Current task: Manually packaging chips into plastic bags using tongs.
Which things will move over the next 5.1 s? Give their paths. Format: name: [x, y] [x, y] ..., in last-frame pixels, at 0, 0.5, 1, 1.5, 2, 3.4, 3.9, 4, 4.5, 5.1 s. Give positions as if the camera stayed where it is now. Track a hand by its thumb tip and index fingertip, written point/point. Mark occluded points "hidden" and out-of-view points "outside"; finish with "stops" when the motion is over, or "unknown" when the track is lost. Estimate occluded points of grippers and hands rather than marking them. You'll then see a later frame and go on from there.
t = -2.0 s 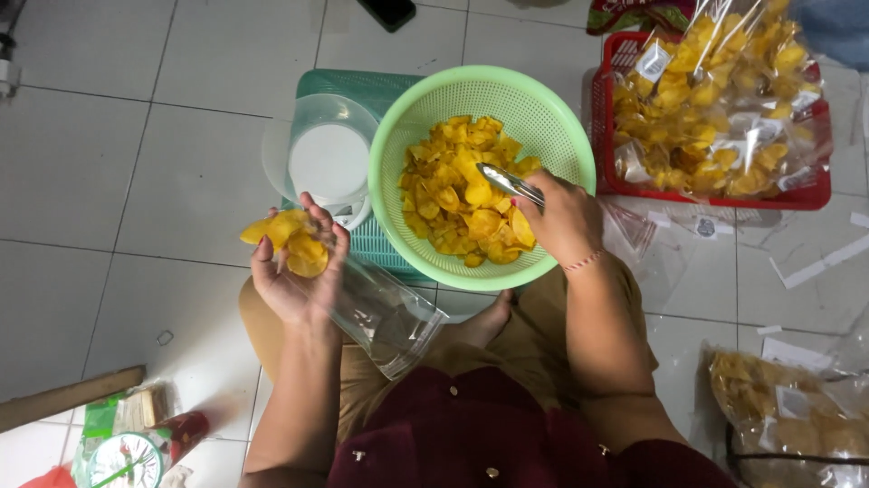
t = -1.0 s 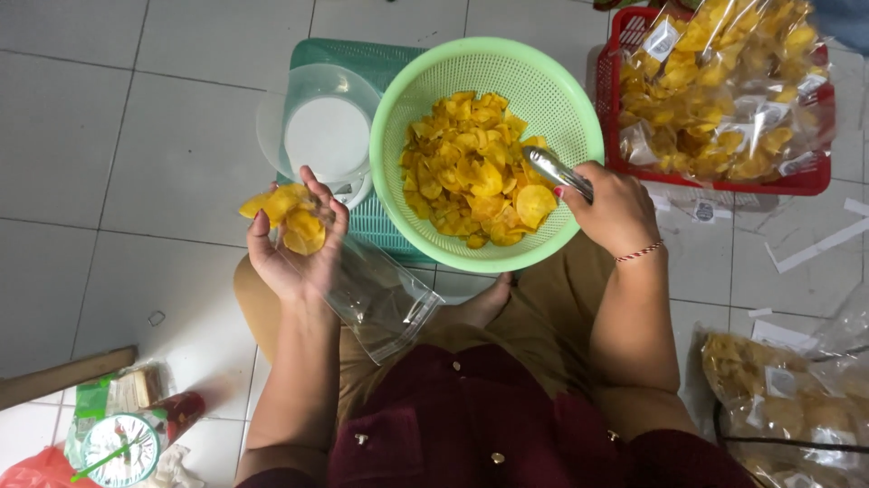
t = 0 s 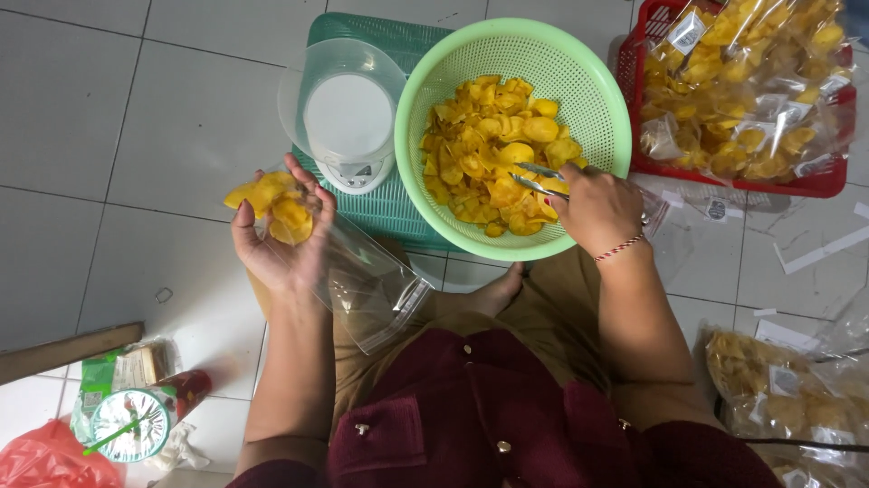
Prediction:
metal tongs: [546, 180] [537, 177] [570, 201] [591, 238] [611, 313] [550, 258] [545, 253] [544, 250] [536, 232] [598, 205]
clear plastic bag with chips: [329, 255] [334, 254] [380, 229] [464, 177] [489, 160] [516, 163] [497, 164] stops
jagged yellow chips: hidden hidden [546, 206] [554, 187] [592, 233] [530, 181] [517, 181] [517, 179] [499, 158] [500, 153]
left hand: [244, 203]/[257, 177] [247, 201]/[260, 177] [311, 159]/[319, 133] [393, 111]/[406, 87] [417, 89]/[427, 66] [507, 150]/[540, 120] [510, 157]/[500, 130] [512, 153]/[497, 126] [520, 179]/[506, 155] [498, 142]/[505, 121]
right hand: [559, 201]/[567, 180] [548, 190]/[553, 175] [572, 217]/[578, 199] [592, 256]/[586, 242] [618, 328]/[595, 316] [557, 259]/[545, 263] [554, 264]/[538, 260] [554, 261]/[540, 253] [539, 256]/[533, 241] [557, 235]/[586, 206]

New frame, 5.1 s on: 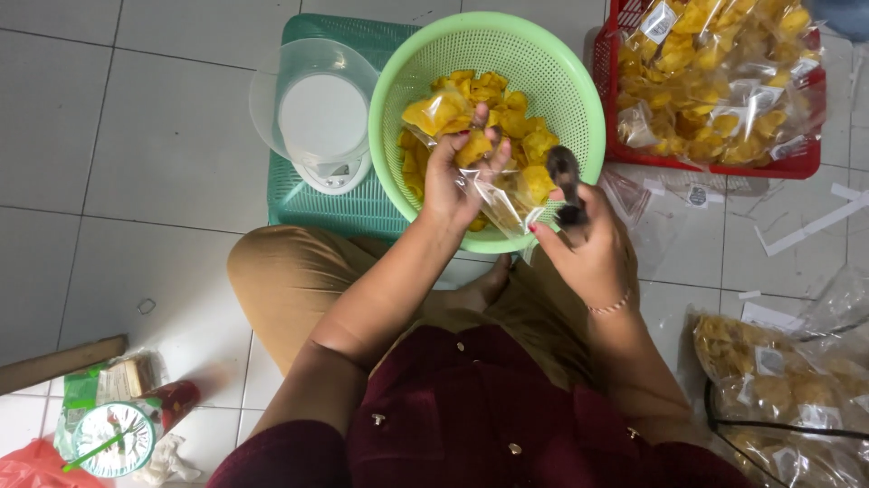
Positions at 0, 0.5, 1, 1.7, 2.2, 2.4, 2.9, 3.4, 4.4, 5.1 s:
metal tongs: [569, 194] [553, 147] [582, 184] [524, 169] [511, 149] [507, 147] [521, 162] [507, 159] [547, 128] [509, 155]
clear plastic bag with chips: [475, 157] [487, 152] [474, 171] [342, 238] [342, 243] [343, 244] [336, 245] stops
jagged yellow chips: [472, 148] [459, 146] [447, 144] [307, 198] [310, 202] [311, 204] [304, 207] stops
left hand: [469, 137]/[475, 116] [437, 135]/[466, 137] [424, 123]/[430, 114] [272, 182]/[295, 158] [277, 191]/[298, 164] [281, 192]/[303, 165] [273, 197]/[294, 167] stops
right hand: [531, 226]/[557, 195] [553, 165]/[558, 143] [557, 215]/[568, 186] [514, 192]/[554, 146] [517, 156]/[530, 161] [513, 156]/[536, 164] [523, 176]/[542, 167] [510, 176]/[535, 164] [547, 150]/[569, 143] [523, 164]/[539, 174]

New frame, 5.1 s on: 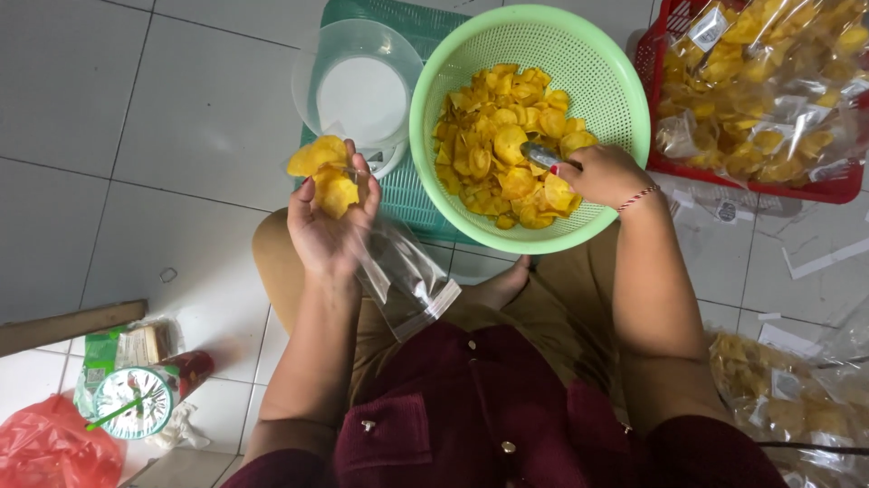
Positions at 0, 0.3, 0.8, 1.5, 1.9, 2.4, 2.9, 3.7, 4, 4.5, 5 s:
metal tongs: [546, 159] [560, 159] [612, 271] [542, 243] [522, 227] [524, 229] [536, 217] [559, 194] [590, 166] [525, 130] [523, 113]
clear plastic bag with chips: [367, 237] [380, 196] [444, 155] [478, 172] [472, 169] [381, 115] [366, 126] [361, 131] stops
jagged yellow chips: [334, 192] [347, 163] [411, 126] [472, 162] hidden hidden hidden hidden hidden hidden hidden
round yellow chip: [511, 144] [518, 136] [550, 242] [497, 200] [482, 184] [383, 108] [369, 124] [360, 128] stops
left hand: [306, 178]/[328, 150] [309, 151]/[333, 123] [368, 110]/[392, 77] [434, 135]/[420, 113] [466, 149]/[419, 132] [370, 100]/[332, 52] [342, 104]/[305, 85] [379, 182]/[367, 164] [321, 219]/[325, 201] [342, 219]/[340, 203] [347, 219]/[347, 205]
right hand: [560, 170]/[575, 181] [570, 171]/[572, 173] [637, 291]/[623, 274] [552, 263]/[548, 253] [532, 248]/[523, 247] [533, 257]/[528, 246] [547, 244]/[539, 241] [568, 220]/[555, 222] [598, 199]/[601, 179] [524, 157]/[558, 144] [530, 128]/[544, 122]

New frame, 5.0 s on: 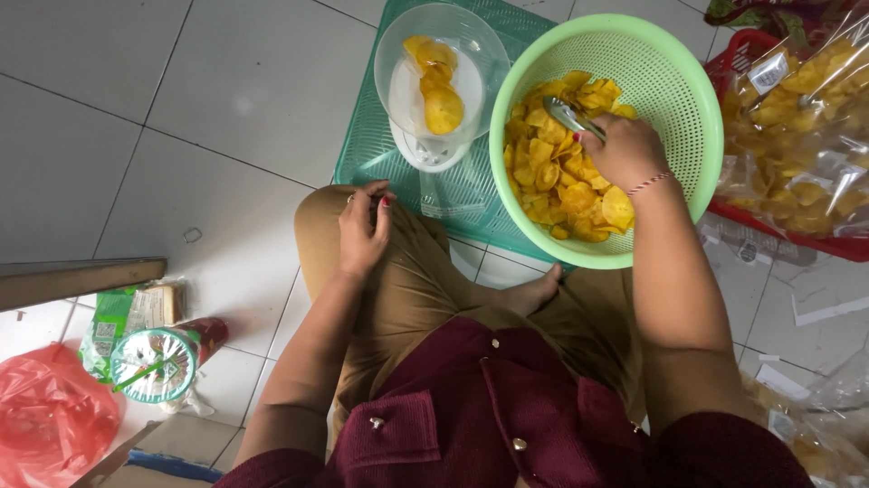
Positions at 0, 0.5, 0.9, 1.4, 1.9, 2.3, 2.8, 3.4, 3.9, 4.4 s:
metal tongs: [576, 121] [595, 111] [576, 107] [610, 118] [537, 185] [500, 196] [478, 171] [473, 179] [455, 163] [460, 168]
pointed yellow chips: hidden hidden hidden [577, 130] [499, 206] [459, 218] [449, 178] [453, 191] [441, 156] [442, 160]
left hand: [385, 200]/[389, 185] [388, 200]/[395, 189] [386, 203]/[390, 187] [386, 203]/[390, 188] [430, 222]/[418, 214] [444, 203]/[441, 207] [452, 204]/[449, 212] [439, 189]/[442, 201] stops
right hand: [582, 137]/[594, 134] [606, 127]/[617, 126] [588, 115]/[609, 119] [633, 139]/[627, 139] [568, 201]/[559, 194] [522, 199]/[523, 204] [490, 187]/[509, 193] [491, 199]/[518, 197] [472, 183]/[498, 184] [477, 194]/[488, 162]

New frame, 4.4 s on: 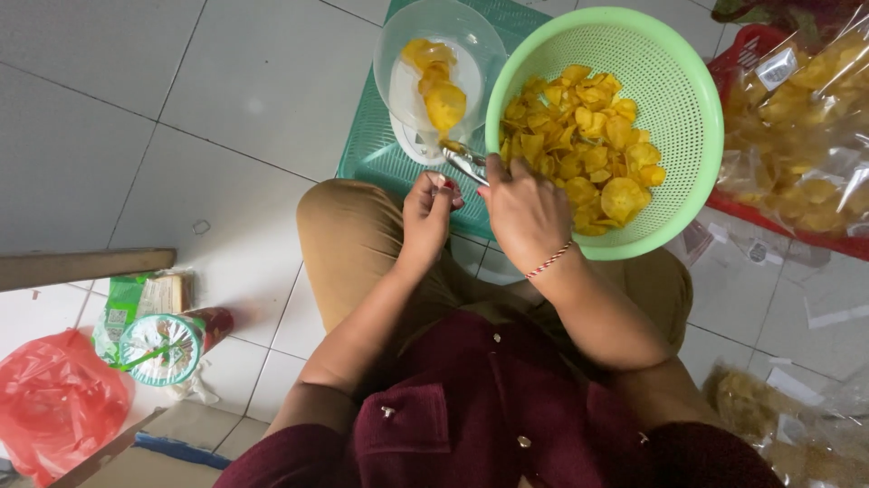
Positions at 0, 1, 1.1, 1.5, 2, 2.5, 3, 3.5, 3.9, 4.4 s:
metal tongs: [470, 164] [586, 184] [588, 189] [576, 190] [571, 191] [562, 181] [596, 169] [604, 171] [621, 173] [729, 284]
clear plastic bag with chips: [443, 113] [446, 111] [443, 110] [445, 110] [442, 111] [420, 77] [434, 112] [434, 112] [432, 93] [678, 252]
round yellow chip: [445, 106] [448, 98] [446, 99] [448, 100] [443, 103] [433, 62] [441, 98] [441, 98] [444, 81] hidden
pointed yellow chips: [452, 145] [442, 138] [440, 138] [443, 139] [430, 130] [430, 130] [430, 130] [430, 130] hidden hidden
left hand: [449, 188]/[453, 191] [428, 167]/[398, 150] [428, 150]/[393, 138] [433, 149]/[396, 133] [418, 177]/[366, 129] [410, 95]/[408, 92] [388, 187]/[386, 165] [406, 182]/[390, 161] [422, 117]/[423, 99] [651, 258]/[719, 213]
right hand: [486, 190]/[498, 159] [586, 221]/[595, 181] [588, 225]/[599, 186] [575, 224]/[585, 190] [571, 224]/[575, 191] [570, 222]/[569, 193] [600, 214]/[597, 179] [607, 211]/[610, 179] [600, 224]/[617, 188] [661, 259]/[708, 225]

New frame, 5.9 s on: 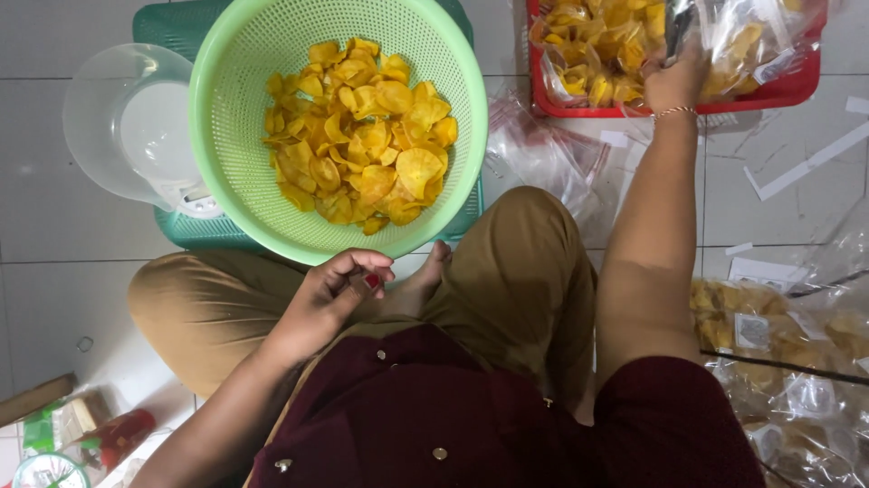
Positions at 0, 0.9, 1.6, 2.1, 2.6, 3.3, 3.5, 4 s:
metal tongs: [676, 27] [577, 163] [598, 150] [648, 148] [437, 323] [425, 249] [400, 269] [395, 290]
empty clear plastic bag: hidden hidden [576, 149] [563, 158] [332, 247] [217, 276] [315, 327] [327, 331]
left hand: [368, 280]/[389, 266] [347, 287]/[367, 266] [308, 277]/[323, 259] [317, 289]/[338, 272] [271, 298]/[320, 242] [207, 290]/[215, 283] [272, 326]/[279, 322] [292, 336]/[299, 336]
right hand: [665, 61]/[681, 28] [596, 178]/[594, 176] [610, 176]/[613, 170] [608, 153]/[617, 145] [370, 307]/[371, 305] [381, 268]/[393, 245] [360, 307]/[369, 261] [358, 320]/[362, 284]

